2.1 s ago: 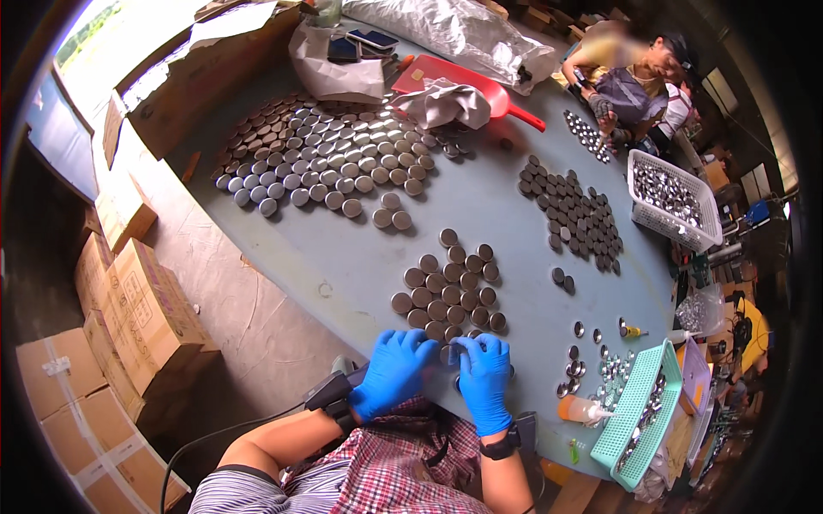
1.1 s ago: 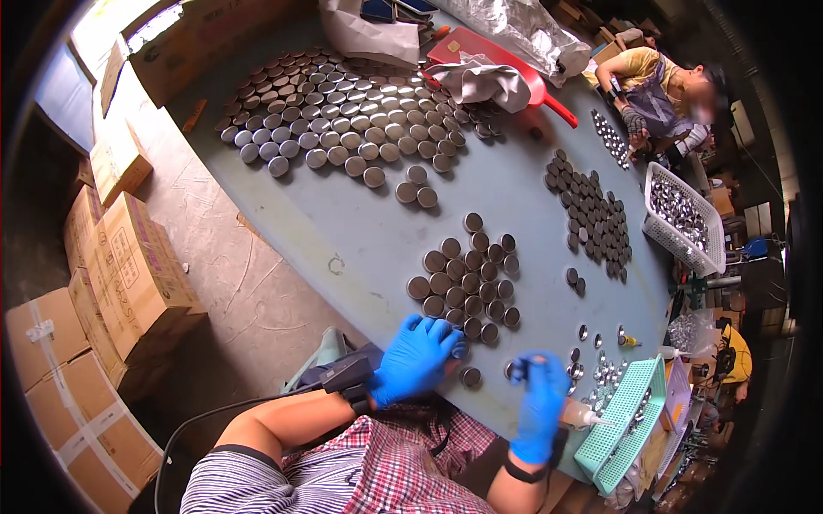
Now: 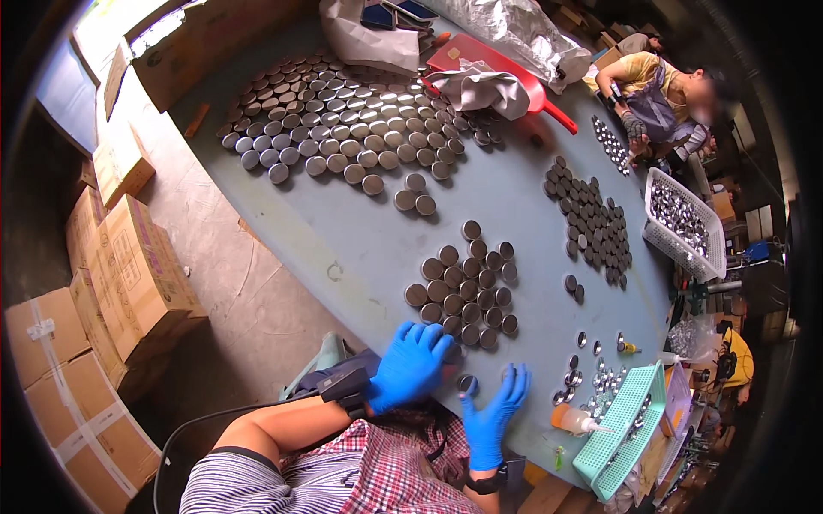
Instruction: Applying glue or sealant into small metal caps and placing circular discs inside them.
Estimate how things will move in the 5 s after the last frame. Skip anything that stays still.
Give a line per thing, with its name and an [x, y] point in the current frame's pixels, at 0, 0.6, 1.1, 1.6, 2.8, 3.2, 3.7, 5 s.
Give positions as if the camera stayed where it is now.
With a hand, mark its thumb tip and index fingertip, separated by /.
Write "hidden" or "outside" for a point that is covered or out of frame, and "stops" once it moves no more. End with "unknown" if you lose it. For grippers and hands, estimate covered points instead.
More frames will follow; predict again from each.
batch of closed metal caps: [464, 288] [464, 288] [472, 277] [446, 225] [404, 208] [407, 212] [402, 210] [409, 213]
left hand: [451, 365]/[448, 341] [416, 376]/[428, 358] [455, 354]/[472, 305] [405, 278]/[412, 231] [374, 228]/[359, 179] [373, 225]/[358, 176] [369, 223]/[352, 176] [345, 204]/[336, 167]
right hand: [463, 392]/[515, 367] [454, 403]/[511, 370] [451, 363]/[507, 323] [414, 279]/[447, 226] [425, 194]/[439, 163] [393, 187]/[397, 173] [427, 143]/[424, 150] [460, 222]/[495, 197]

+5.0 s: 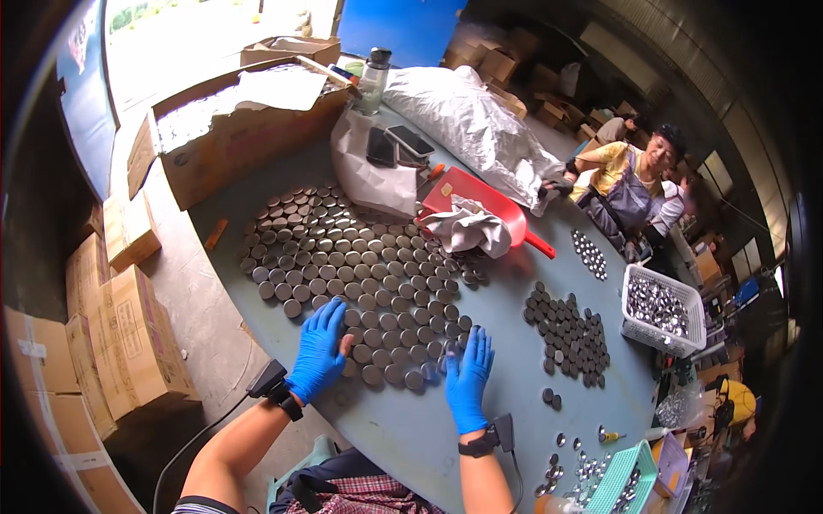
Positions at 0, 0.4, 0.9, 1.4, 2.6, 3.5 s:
handful of open metal caps: hidden hidden hidden hidden outside [542, 449]
left hand: [348, 340]/[340, 307] [358, 345]/[361, 318] [513, 479]/[531, 468] [511, 485]/[531, 475] [513, 483]/[530, 475] [514, 473]/[527, 433]
right hand: [445, 355]/[476, 331] [496, 487]/[501, 477] outside [580, 504]/[604, 494] [577, 506]/[594, 502] [545, 460]/[555, 443]

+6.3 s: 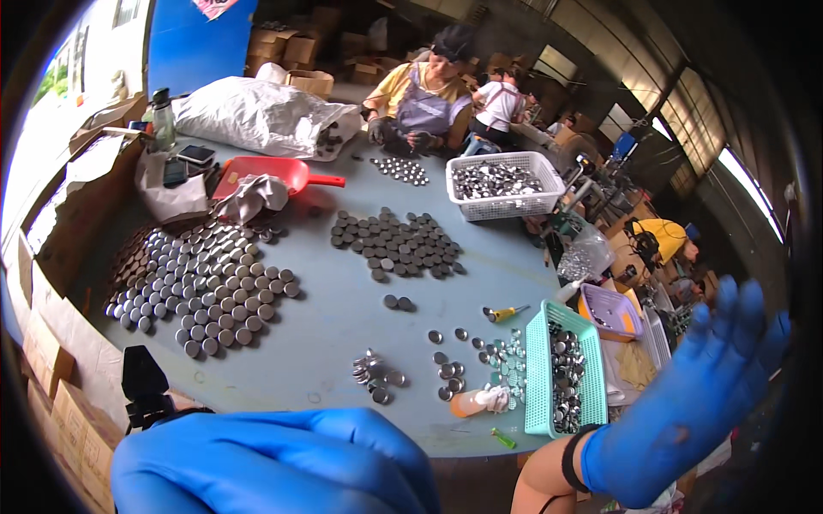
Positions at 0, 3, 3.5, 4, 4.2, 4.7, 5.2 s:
squeeze bottle of amber glue: [472, 402] [472, 402] [472, 402] [488, 401] [499, 408] stops
right hand: [702, 422]/[765, 305] [704, 430]/[728, 407] [425, 444]/[429, 429] [468, 401]/[502, 396] [490, 413]/[520, 411] [417, 390]/[425, 372] [401, 405]/[406, 395]

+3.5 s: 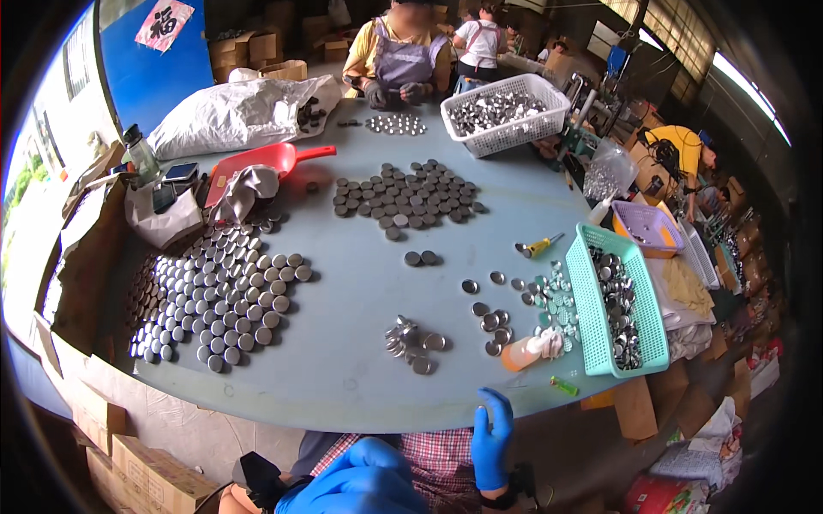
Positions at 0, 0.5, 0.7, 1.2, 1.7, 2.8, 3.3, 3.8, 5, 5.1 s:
squeeze bottle of amber glue: [522, 353] [537, 347] [552, 353] stops
handful of open metal caps: [411, 343] [411, 343] [411, 343] [420, 348] [422, 350] [408, 355] stops
left hand: outside [470, 493]/[483, 485] [426, 379]/[422, 349] [412, 352]/[421, 325] [378, 342]/[380, 317] [402, 362]/[406, 340] [394, 373]/[390, 366] [387, 368]/[393, 343] [374, 347]/[376, 329] [374, 349]/[378, 331]
right hand: [479, 412]/[481, 395] [517, 353]/[552, 341] [543, 361]/[574, 353] [460, 353]/[464, 331] [445, 374]/[449, 361] [436, 358]/[439, 357] [441, 361]/[444, 358] [412, 354]/[411, 326] [423, 320]/[432, 313] [421, 328]/[429, 320]

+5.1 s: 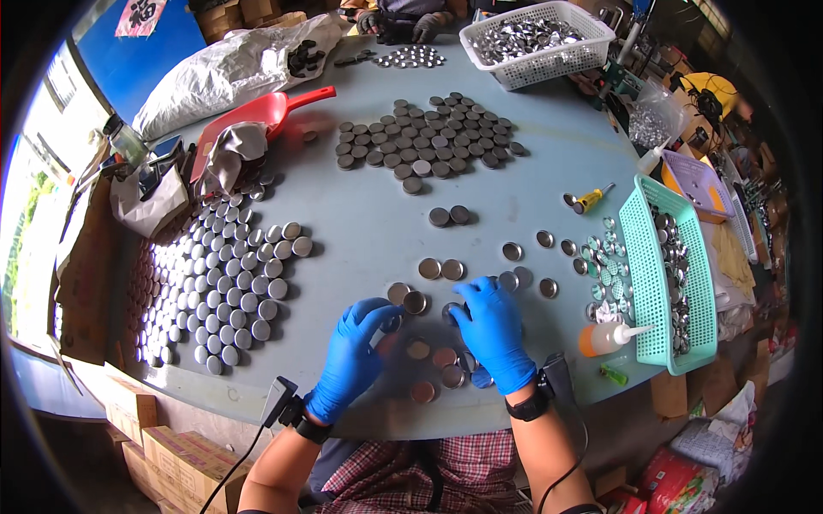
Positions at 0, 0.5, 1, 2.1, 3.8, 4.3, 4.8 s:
handful of open metal caps: [431, 342] [440, 344] [445, 340] [441, 342] [457, 338] [456, 337] [450, 336]
left hand: [396, 336]/[400, 315] [386, 357]/[381, 338] [402, 341]/[393, 328] [407, 376]/[411, 357] [470, 308]/[486, 271] [463, 292]/[477, 273] [432, 306]/[451, 278]
right hand: [455, 304]/[465, 294] [498, 316]/[501, 312] [473, 375]/[479, 369] [464, 393]/[467, 386] [516, 298]/[521, 277] [507, 295]/[509, 282] [460, 305]/[478, 266]

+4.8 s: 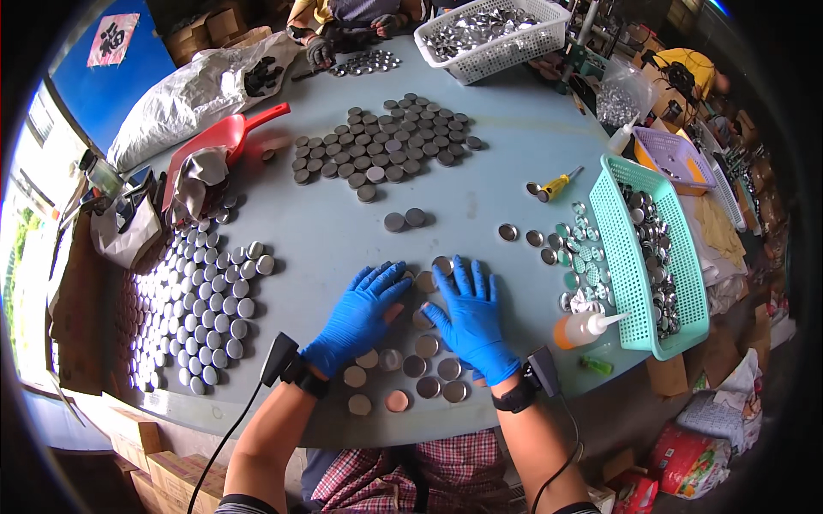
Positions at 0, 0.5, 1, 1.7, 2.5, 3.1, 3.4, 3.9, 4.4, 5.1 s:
squeeze bottle of amber glue: [579, 329] [579, 329] [580, 328] [516, 267] [491, 275] [477, 273] [478, 273] [477, 286] [476, 290] [472, 275]
left hand: [396, 311]/[412, 281] [370, 422]/[382, 387] [377, 393]/[377, 353] [408, 319]/[415, 293] [399, 318]/[404, 299] [400, 315]/[406, 299] [402, 318]/[408, 300] [404, 318]/[409, 300] [401, 319]/[409, 300] [382, 309]/[389, 266]
right hand: [425, 307]/[439, 266] [523, 375]/[517, 377] [591, 331]/[560, 303] [523, 271]/[528, 253] [489, 285]/[508, 266] [467, 280]/[482, 263] [468, 280]/[484, 262] [461, 295]/[485, 272] [459, 298]/[485, 276] [454, 284]/[480, 265]

